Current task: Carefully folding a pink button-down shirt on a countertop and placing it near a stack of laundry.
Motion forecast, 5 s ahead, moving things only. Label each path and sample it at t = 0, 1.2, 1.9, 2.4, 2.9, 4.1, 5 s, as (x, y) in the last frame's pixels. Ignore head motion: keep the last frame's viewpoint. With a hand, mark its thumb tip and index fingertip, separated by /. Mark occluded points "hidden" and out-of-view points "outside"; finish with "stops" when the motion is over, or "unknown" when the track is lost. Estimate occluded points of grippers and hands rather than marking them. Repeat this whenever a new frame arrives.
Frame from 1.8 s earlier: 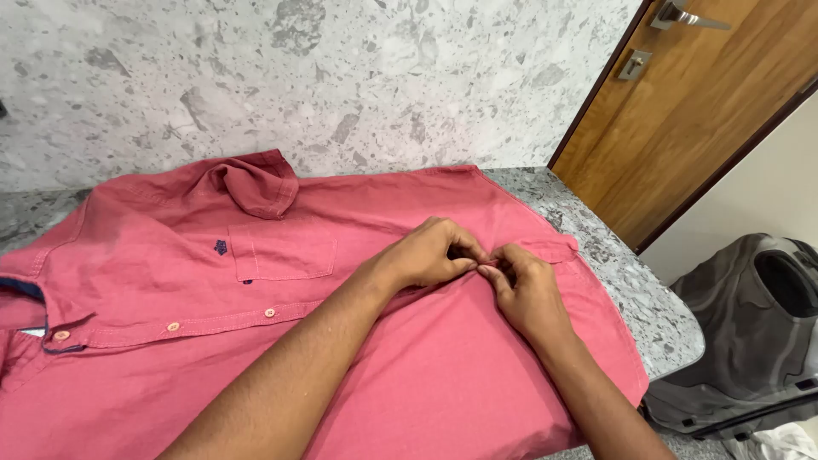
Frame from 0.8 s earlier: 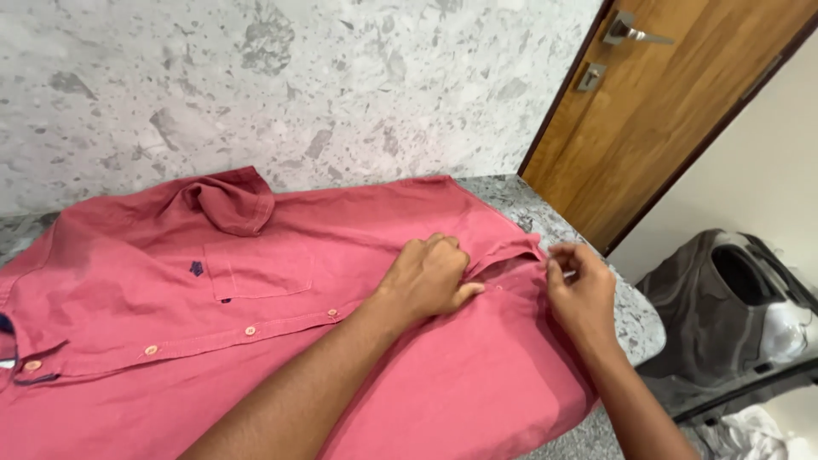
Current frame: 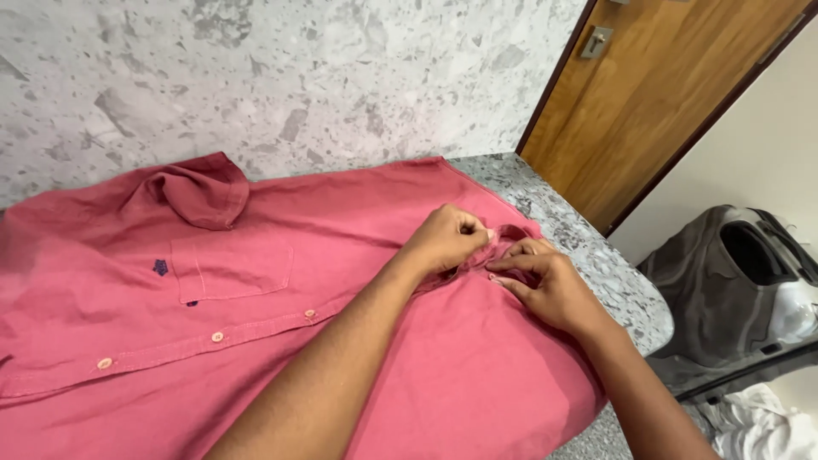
left hand: (487, 236)/(478, 248) (495, 247)/(497, 244) (494, 246)/(493, 246) (494, 250)/(487, 240) (494, 257)/(491, 248) (495, 247)/(485, 251) (503, 248)/(499, 237)
right hand: (499, 284)/(491, 267) (507, 259)/(507, 251) (499, 270)/(502, 265) (504, 262)/(501, 258) (507, 263)/(505, 253) (508, 253)/(512, 248) (514, 255)/(518, 253)

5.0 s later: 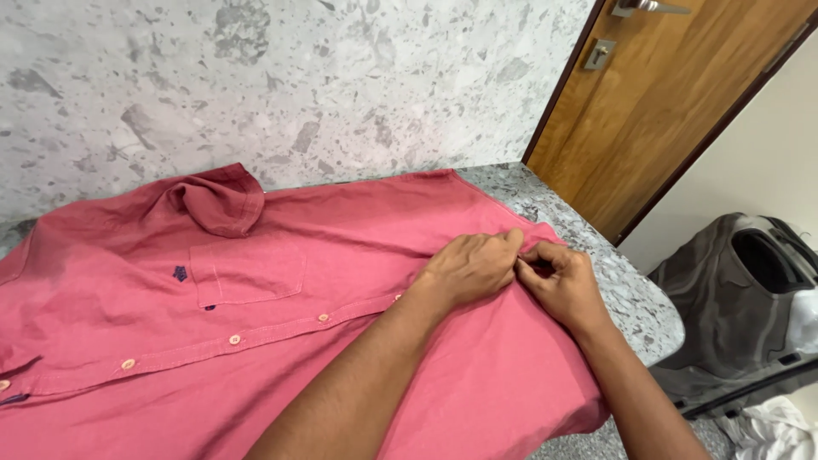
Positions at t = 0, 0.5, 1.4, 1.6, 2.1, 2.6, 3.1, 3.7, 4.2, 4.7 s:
pink button-down shirt: (294, 322) (291, 321) (291, 361) (291, 365) (248, 379) (256, 346) (214, 295) (207, 438) (251, 352) (267, 316)
left hand: (509, 258)/(505, 248) (507, 258)/(502, 249) (339, 362)/(316, 338) (276, 444)/(247, 402) (196, 358)/(179, 353) (222, 404)/(202, 357) (15, 375)/(19, 293) outside outside (161, 266)/(121, 251)
right hand: (520, 265)/(525, 263) (517, 266)/(522, 262) (376, 368)/(373, 292) (355, 343)/(361, 273) outside/(241, 360) (299, 361)/(279, 328) (369, 290)/(341, 240) (476, 304)/(460, 294) (417, 219)/(419, 213) (347, 237)/(375, 212)

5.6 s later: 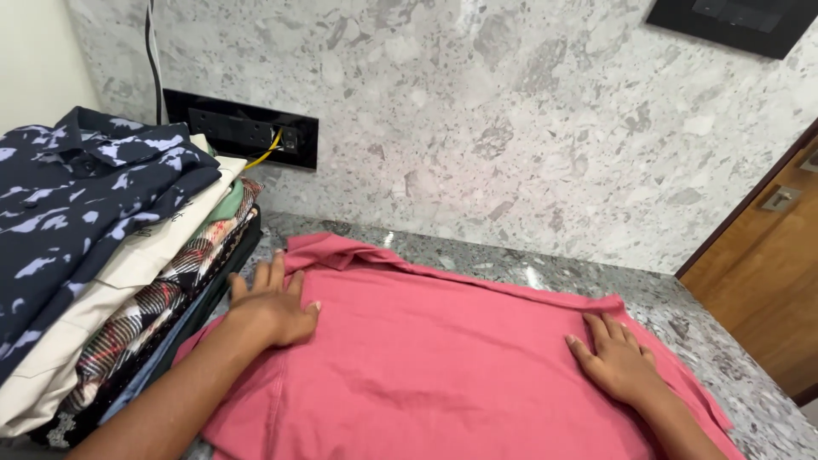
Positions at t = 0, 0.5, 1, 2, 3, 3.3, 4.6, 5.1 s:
pink button-down shirt: (447, 364) (452, 327) (452, 330) (445, 347) (442, 337) (442, 337) (439, 320) (441, 331)
left hand: (318, 302)/(298, 265) (364, 232)/(327, 211) (365, 237)/(337, 215) (378, 254)/(386, 248) (419, 271)/(415, 245) (354, 257)/(344, 235) (322, 207)/(301, 226) (311, 225)/(314, 238)
right hand: (570, 338)/(590, 311) (531, 276)/(567, 266) (566, 278)/(591, 267) (572, 297)/(598, 273) (496, 278)/(513, 259) (582, 295)/(606, 277) (404, 256)/(409, 259) (415, 252)/(414, 253)

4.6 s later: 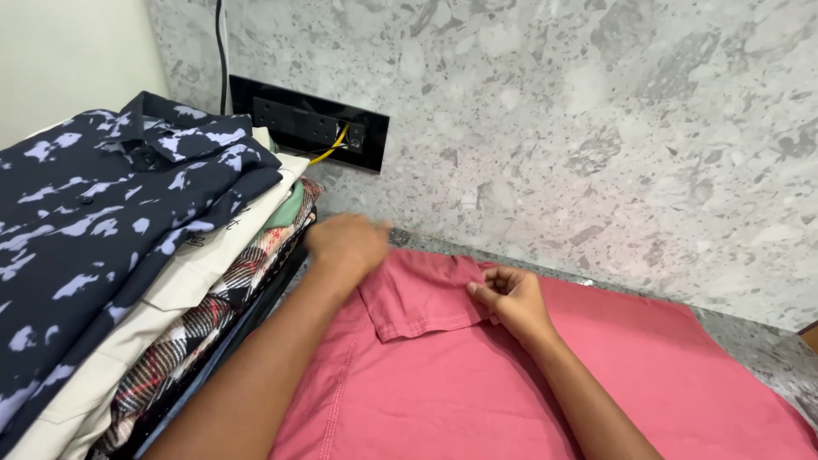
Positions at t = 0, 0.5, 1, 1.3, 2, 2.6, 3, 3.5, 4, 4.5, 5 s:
pink button-down shirt: (511, 371) (511, 380) (514, 384) (511, 387) (507, 382) (505, 389) (505, 389) (517, 398) (502, 380) (507, 366) (498, 375)
left hand: (387, 221)/(361, 238) (371, 237)/(372, 251) (375, 272)/(374, 283) (378, 255)/(391, 269) (367, 281)/(363, 296) (438, 307)/(445, 267) (440, 307)/(434, 261) (425, 290)/(406, 249) (427, 280)/(409, 242) (410, 251)/(413, 238) (409, 248)/(409, 241)
right hand: (471, 285)/(476, 288) (485, 281)/(483, 282) (470, 291)/(463, 283) (484, 299)/(475, 281) (465, 312)/(473, 310) (450, 306)/(466, 264) (547, 295)/(562, 283) (650, 349)/(684, 330) (642, 336)/(677, 317) (653, 304)/(648, 291) (660, 321)/(661, 311)

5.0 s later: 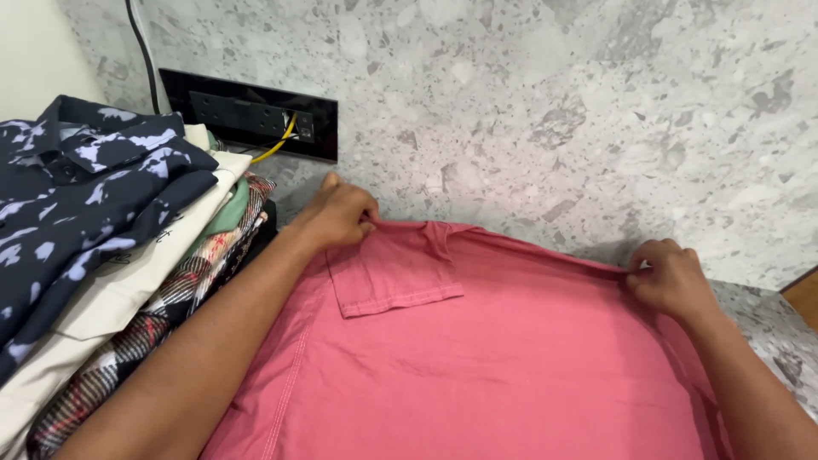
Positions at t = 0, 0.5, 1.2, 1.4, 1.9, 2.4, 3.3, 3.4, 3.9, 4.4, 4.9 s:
pink button-down shirt: (473, 351) (487, 403) (493, 430) (491, 428) (489, 425) (489, 425) (489, 425) (489, 425) (499, 436) (504, 384) (509, 387)
left hand: (369, 232)/(370, 226) (347, 291)/(360, 281) (335, 329)/(343, 322) (342, 335)/(346, 326) (474, 332)/(460, 272) (468, 304)/(452, 255) (386, 297)/(378, 264) (381, 293)/(370, 256) (408, 365)/(395, 307) (419, 302)/(407, 258) (415, 292)/(401, 254)
right hand: (634, 280)/(634, 270) (686, 352)/(687, 341) (728, 395)/(705, 379) (716, 398)/(699, 387) (475, 325)/(495, 283) (554, 318)/(589, 281) (629, 343)/(682, 327) (648, 343)/(710, 331) (597, 376)/(633, 335) (579, 320)/(612, 288) (578, 312)/(612, 286)

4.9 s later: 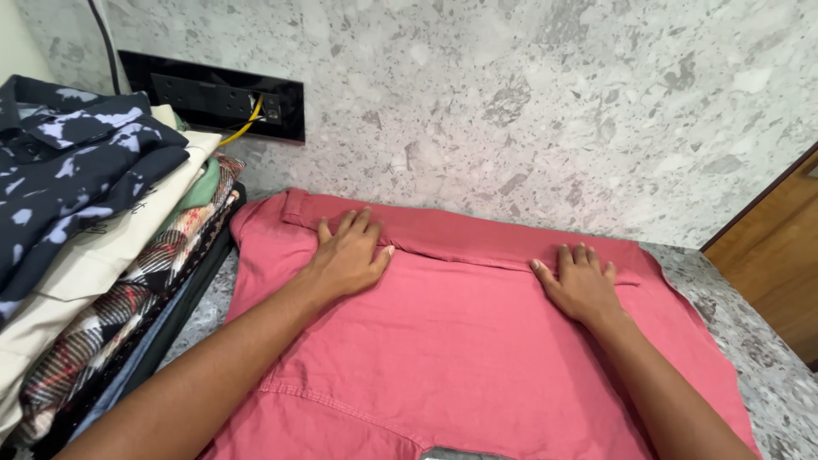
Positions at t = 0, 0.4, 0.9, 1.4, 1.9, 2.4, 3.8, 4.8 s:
pink button-down shirt: (473, 326) (473, 326) (456, 331) (458, 336) (464, 339) (465, 341) (475, 336) (477, 325)
left hand: (388, 251)/(373, 218) (338, 278)/(346, 272) (220, 392)/(261, 393) (248, 430)/(264, 405) (288, 388)/(251, 386) (314, 350)/(266, 368) (331, 339)/(337, 350) (322, 285)/(331, 301)
right hand: (533, 264)/(561, 241) (396, 327)/(395, 313) (333, 364)/(329, 355) (337, 362)/(331, 352) outside/(355, 424) outside/(332, 385) outside/(375, 337) (390, 375)/(390, 372)

